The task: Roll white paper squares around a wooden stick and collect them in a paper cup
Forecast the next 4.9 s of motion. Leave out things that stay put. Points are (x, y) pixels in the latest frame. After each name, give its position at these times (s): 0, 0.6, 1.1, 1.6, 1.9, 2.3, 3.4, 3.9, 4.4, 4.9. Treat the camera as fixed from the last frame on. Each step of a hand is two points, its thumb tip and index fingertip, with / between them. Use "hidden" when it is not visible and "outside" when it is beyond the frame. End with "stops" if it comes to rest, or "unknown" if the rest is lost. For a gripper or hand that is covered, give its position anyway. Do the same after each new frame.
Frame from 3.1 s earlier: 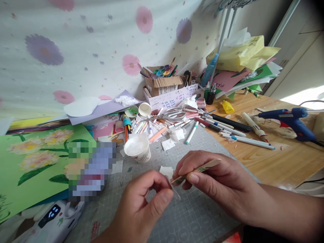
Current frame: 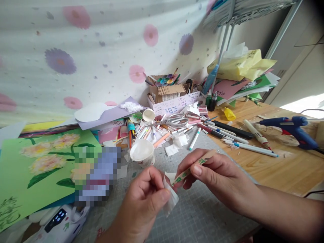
flat wooden stick with green print: (193, 167) (196, 172) (199, 175) (198, 176) (199, 176) (199, 176) (196, 178) (194, 170) (179, 165) (174, 143)
white paper square: (170, 196) (174, 205) (174, 209) (175, 211) (174, 211) (175, 211) (171, 195) (167, 183) (162, 178) (145, 152)
left hand: (170, 188)/(163, 191) (175, 193)/(172, 194) (175, 193)/(173, 196) (176, 193)/(174, 196) (176, 193)/(173, 196) (177, 193)/(174, 196) (169, 182)/(174, 192) (157, 182)/(157, 186) (156, 176)/(159, 182) (130, 152)/(130, 157)
right hand: (192, 169)/(184, 175) (196, 176)/(183, 179) (197, 183)/(184, 187) (195, 182)/(183, 186) (197, 184)/(184, 188) (197, 184)/(184, 188) (189, 187)/(184, 197) (187, 177)/(188, 189) (171, 168)/(170, 178) (165, 140)/(167, 148)

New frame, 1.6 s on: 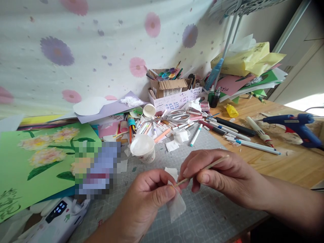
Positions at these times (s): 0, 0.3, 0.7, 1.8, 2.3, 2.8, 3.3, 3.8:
flat wooden stick with green print: (201, 171) (202, 171) (202, 171) (199, 173) (197, 165) (181, 160) (176, 137) (153, 124)
white paper square: (176, 205) (176, 206) (177, 206) (173, 190) (168, 177) (163, 173) (146, 147) (137, 140)
left hand: (177, 188)/(175, 190) (178, 187)/(174, 190) (178, 188)/(175, 191) (170, 176)/(175, 187) (158, 177)/(158, 181) (157, 171)/(160, 177) (130, 146)/(130, 151) (125, 142)/(127, 138)
right hand: (199, 177)/(185, 181) (201, 179)/(187, 183) (200, 179)/(186, 183) (192, 182)/(186, 191) (190, 172)/(190, 184) (173, 163)/(171, 172) (167, 135)/(169, 142) (147, 129)/(148, 132)

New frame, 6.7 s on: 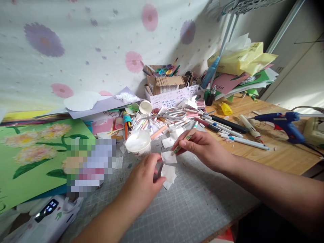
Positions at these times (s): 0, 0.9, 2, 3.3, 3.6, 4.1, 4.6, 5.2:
flat wooden stick with green print: (183, 142) (188, 156) (193, 160) (189, 159) (187, 156) (192, 140) (144, 120) (161, 152)
white paper square: (169, 157) (156, 167) (163, 167) (165, 169) (167, 171) (162, 164) (159, 164) (144, 160)
left hand: (160, 177)/(162, 162) (162, 170)/(164, 176) (154, 162)/(155, 172) (162, 170)/(158, 176) (162, 171)/(164, 177) (155, 161)/(154, 169) (155, 162)/(155, 168) (140, 154)/(146, 154)
right hand: (179, 143)/(178, 148) (190, 161)/(180, 162) (183, 167)/(176, 174) (180, 165)/(172, 169) (180, 161)/(174, 166) (187, 140)/(184, 145) (140, 123)/(142, 126) (156, 157)/(154, 165)

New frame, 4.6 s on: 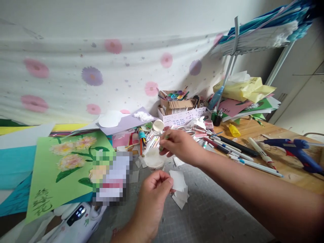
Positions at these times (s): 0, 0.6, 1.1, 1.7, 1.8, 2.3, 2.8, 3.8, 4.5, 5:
flat wooden stick with green print: (165, 140) (184, 169) (164, 142) (210, 172) (209, 174) (209, 178) (212, 180) (215, 184) stops
white paper square: (177, 180) (169, 174) (171, 176) (181, 189) (184, 191) (184, 191) (186, 191) (186, 199) (186, 202) (186, 203)
left hand: (173, 178)/(173, 184) (163, 168)/(167, 169) (168, 183)/(166, 179) (181, 187)/(175, 192) (183, 191)/(177, 195) (188, 193)/(188, 201) (187, 191)/(187, 197) (187, 191)/(186, 195) (185, 193)/(183, 201) (186, 193)/(185, 200)
right hand: (161, 142)/(163, 145) (180, 172)/(178, 178) (160, 142)/(162, 145) (209, 175)/(203, 178) (208, 174)/(202, 178) (208, 180)/(202, 185) (205, 185)/(204, 192) (209, 192)/(201, 189) (210, 196)/(202, 195) (209, 195)/(202, 195)

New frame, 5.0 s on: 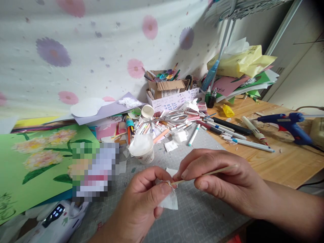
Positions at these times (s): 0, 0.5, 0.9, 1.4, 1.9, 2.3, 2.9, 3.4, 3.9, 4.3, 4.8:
flat wooden stick with green print: (201, 175) (206, 176) (203, 169) (191, 167) (205, 132) (178, 132) (157, 123) (181, 172) (185, 155) (186, 158) (185, 159)
white paper square: (169, 196) (172, 194) (172, 179) (165, 177) (138, 146) (141, 144) (137, 147) hidden hidden hidden hidden
white paper square: (172, 173) (172, 173) (172, 173) (172, 173) (172, 173) (172, 173) (172, 173) (170, 182) (173, 171) (175, 179) (175, 181)
left hand: (171, 182)/(170, 190) (176, 185)/(169, 189) (160, 174)/(156, 184) (161, 174)/(161, 186) (133, 148)/(133, 157) (131, 145)/(128, 154) (125, 149)/(126, 153) (161, 174)/(166, 178) (167, 177)/(167, 181) (169, 173)/(167, 175) (169, 178)/(171, 178)
right hand: (195, 185)/(185, 188) (195, 188)/(187, 191) (193, 179)/(184, 181) (184, 173)/(173, 174) (200, 133)/(195, 135) (169, 133)/(167, 139) (152, 125)/(153, 131) (176, 181)/(177, 187) (180, 156)/(180, 164) (182, 160)/(180, 165) (183, 159)/(181, 165)

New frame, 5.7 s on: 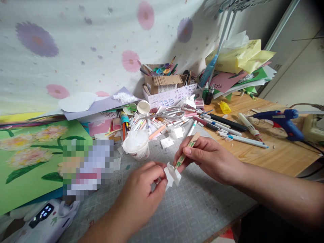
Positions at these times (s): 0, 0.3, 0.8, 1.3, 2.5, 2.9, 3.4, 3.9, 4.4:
flat wooden stick with green print: (186, 151) (184, 156) (187, 159) (187, 161) (188, 163) (191, 159) (187, 164) stops
white paper square: (173, 174) (171, 183) (167, 188) (167, 191) (168, 191) (168, 187) (157, 175) stops
left hand: (164, 177)/(165, 187) (166, 174)/(167, 175) (167, 174)/(164, 184) (167, 177)/(163, 186) (169, 177)/(162, 184) (167, 177)/(166, 180) (158, 165)/(159, 172) (159, 165)/(162, 169) (159, 166)/(162, 170)
right hand: (184, 149)/(183, 155) (183, 155)/(180, 163) (183, 161)/(177, 168) (182, 166)/(176, 172) (182, 169)/(177, 176) (190, 163)/(179, 166) (185, 172)/(171, 170) (184, 172)/(172, 172) (186, 174)/(171, 174)

